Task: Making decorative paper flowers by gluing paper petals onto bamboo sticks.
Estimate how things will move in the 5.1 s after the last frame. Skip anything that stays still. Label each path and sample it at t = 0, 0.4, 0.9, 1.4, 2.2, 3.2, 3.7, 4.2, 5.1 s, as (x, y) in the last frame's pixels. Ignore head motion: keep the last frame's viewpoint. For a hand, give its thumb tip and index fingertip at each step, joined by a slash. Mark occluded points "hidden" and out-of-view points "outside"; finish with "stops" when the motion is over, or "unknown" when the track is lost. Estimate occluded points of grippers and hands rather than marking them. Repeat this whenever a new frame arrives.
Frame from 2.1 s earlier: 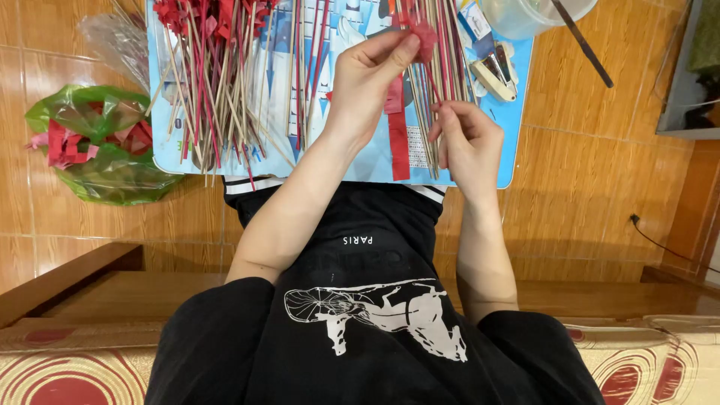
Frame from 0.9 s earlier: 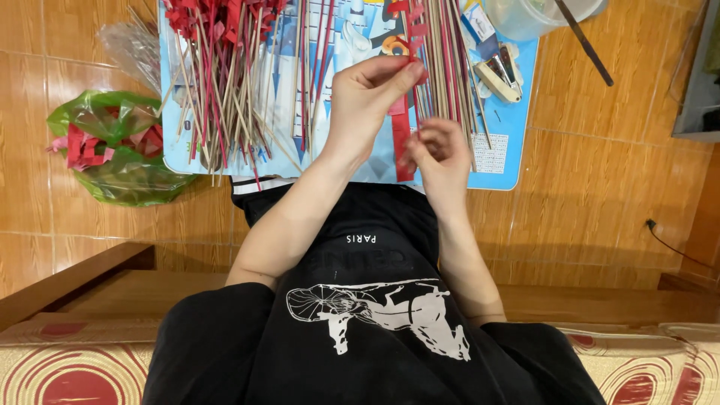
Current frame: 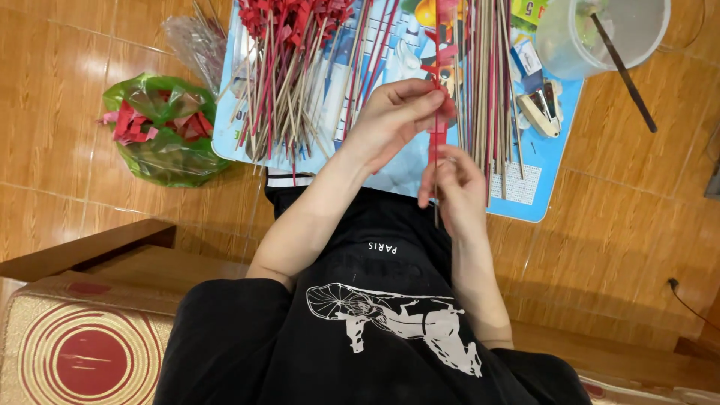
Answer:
red paper flower on a stick: (438, 96) (426, 90) (320, 37) hidden hidden hidden hidden hidden hidden
bamboo stick: hidden hidden hidden hidden hidden (492, 65) (599, 80) outside (605, 120)
pink-red fringed paper strip: (443, 113) (443, 113) (443, 113) (445, 98) (448, 103) (430, 85) (429, 100) (444, 117) (477, 86)
V-shaped red paper strips: (438, 144) (438, 144) (438, 144) (429, 111) (490, 107) stops
left hand: (431, 97)/(443, 94) (416, 99)/(435, 92) (333, 55)/(330, 33) (415, 108)/(413, 88) (443, 93)/(447, 87) (421, 110)/(423, 95) (422, 115)/(432, 91) (437, 115)/(444, 118) (481, 67)/(489, 65)
right hand: (440, 166)/(431, 162) (436, 160)/(423, 164) (439, 132)/(424, 124) (438, 112)/(457, 97) (435, 156)/(441, 145) (480, 74)/(488, 77) (653, 45)/(672, 37) (657, 54)/(651, 57) (616, 147)/(607, 133)

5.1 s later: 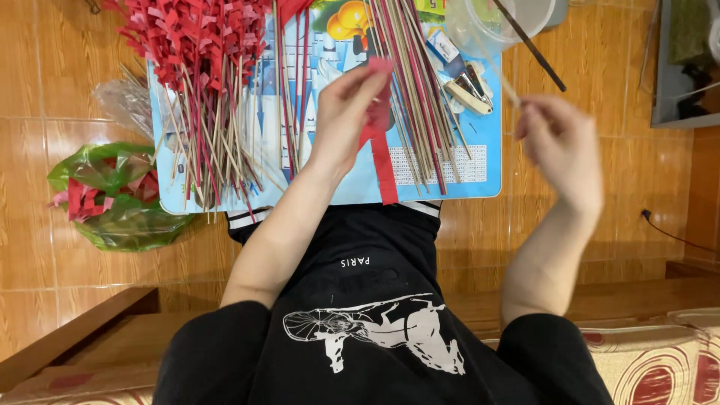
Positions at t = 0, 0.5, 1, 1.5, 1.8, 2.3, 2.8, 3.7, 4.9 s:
bamboo stick: (509, 90) (444, 113) (443, 127) (439, 139) (439, 140) (436, 143) (429, 143) (421, 142) (420, 155)
pink-red fringed paper strip: (379, 96) (416, 88) (414, 84) (412, 92) (422, 101) (424, 112) (415, 115) (421, 104) (428, 102)
left hand: (378, 78)/(387, 72) (411, 69)/(421, 52) (416, 76)/(425, 57) (424, 76)/(430, 70) (428, 91)/(434, 76) (422, 96)/(424, 76) (421, 100)/(416, 79) (413, 92)/(406, 81) (402, 101)/(415, 75)
right hand: (526, 112)/(515, 101) (466, 161)/(455, 153) (456, 164)/(447, 158) (447, 169)/(443, 160) (446, 171)/(445, 163) (435, 167)/(441, 156) (434, 168)/(431, 161) (425, 168)/(418, 158) (427, 172)/(413, 170)

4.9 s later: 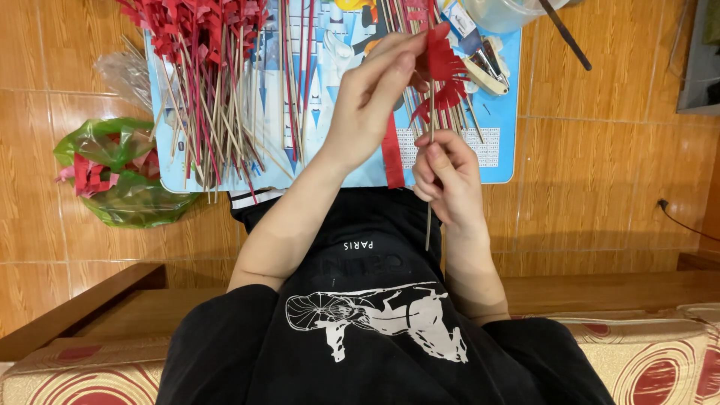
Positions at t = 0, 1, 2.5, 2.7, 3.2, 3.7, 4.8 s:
bamboo stick: (431, 126) (426, 115) (436, 117) (444, 119) (442, 117) stops
pink-red fringed paper strip: (442, 68) (436, 65) (421, 77) (424, 70) (424, 66) stops
left hand: (414, 65)/(429, 37) (421, 68)/(417, 55) (361, 37)/(442, 84) (431, 103)/(428, 102) (426, 92)/(421, 80) (431, 94)/(427, 75) (435, 87)/(427, 81)
right hand: (437, 146)/(422, 144) (427, 138)/(429, 131) (437, 148)/(439, 143) (444, 145)/(449, 140) (447, 143)/(452, 136) (447, 139)/(453, 135) (443, 140)/(441, 135)

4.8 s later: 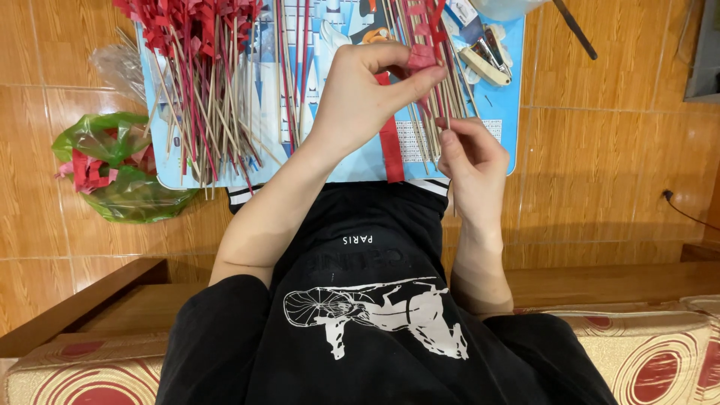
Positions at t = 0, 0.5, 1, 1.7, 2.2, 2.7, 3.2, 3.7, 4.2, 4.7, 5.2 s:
bamboo stick: (443, 104) (439, 105) (441, 105) (444, 104) (439, 106) (436, 109) (441, 93) (425, 83) (428, 57) (435, 47) (423, 50)
pink-red fringed paper strip: (424, 53) (421, 56) (423, 61) (424, 69) (421, 70) (405, 65) (384, 60) (361, 63) (364, 40) (370, 30) (349, 37)
long dark glue brush: (570, 23) (570, 23) (570, 23) (570, 23) (570, 23) (570, 23) (570, 23) (611, 7) (660, 64) (604, 111) (617, 83)
left hand: (437, 78)/(428, 71) (429, 85)/(422, 70) (431, 91)/(424, 82) (432, 94)/(427, 96) (430, 96)/(426, 92) (433, 101)/(441, 78) (428, 93)/(431, 84) (408, 85)/(410, 76) (409, 56)/(412, 53) (418, 45)/(422, 40) (403, 49)/(407, 46)
right hand: (445, 133)/(443, 128) (441, 135)/(445, 128) (447, 131)/(444, 123) (444, 127)/(451, 119) (442, 128)/(448, 119) (444, 124)/(456, 127) (461, 100)/(473, 90) outside (685, 62)/(661, 63) (663, 118)/(633, 122) (664, 89)/(639, 93)

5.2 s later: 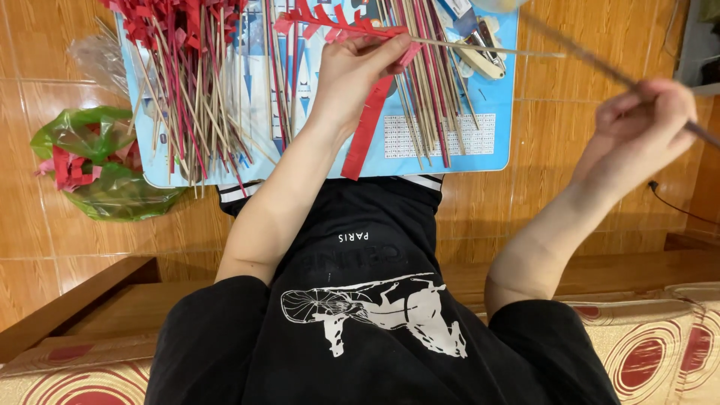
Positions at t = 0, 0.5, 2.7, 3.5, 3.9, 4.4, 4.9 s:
bamboo stick: (422, 42) (412, 31) hidden (48, 178) (201, 76) (334, 19) (345, 10)
pink-red fringed paper strip: (347, 28) (337, 18) hidden outside (119, 109) outside outside
long dark glue brush: (619, 77) (629, 5) outside outside outside stops
right hand: (664, 83)/(638, 86) outside outside outside outside (371, 52)/(367, 40) (353, 37)/(356, 22)

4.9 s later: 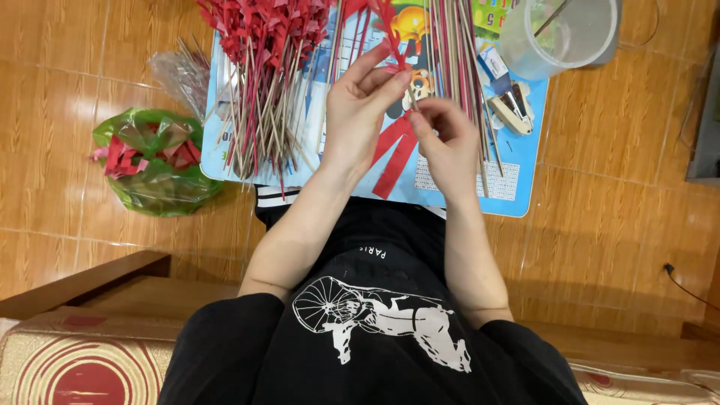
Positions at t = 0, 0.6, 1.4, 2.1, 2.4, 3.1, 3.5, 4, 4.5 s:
bamboo stick: (411, 96) (399, 96) (431, 125) (401, 125) (381, 113) (263, 88) hidden hidden hidden
pink-red fringed paper strip: (391, 36) (385, 39) (470, 83) (418, 57) (385, 56) (269, 46) hidden hidden hidden
V-shaped red paper strips: (396, 151) (396, 151) (396, 151) (396, 151) (396, 151) (396, 151) (390, 122) (411, 123) (429, 113)
left hand: (401, 79)/(390, 43) (389, 84)/(395, 74) (435, 120)/(436, 109) (398, 109)/(406, 107) (380, 107)/(371, 97) (268, 59)/(252, 38) (392, 126)/(386, 111) (416, 122)/(409, 105) (426, 141)/(424, 122)
right hand: (413, 118)/(417, 106) (404, 120)/(397, 107) (406, 148)/(409, 142) (386, 156)/(391, 157) (370, 145)/(380, 146) (449, 116)/(453, 119) (433, 108)/(440, 103) (426, 129)/(423, 121) (435, 122)/(437, 119)

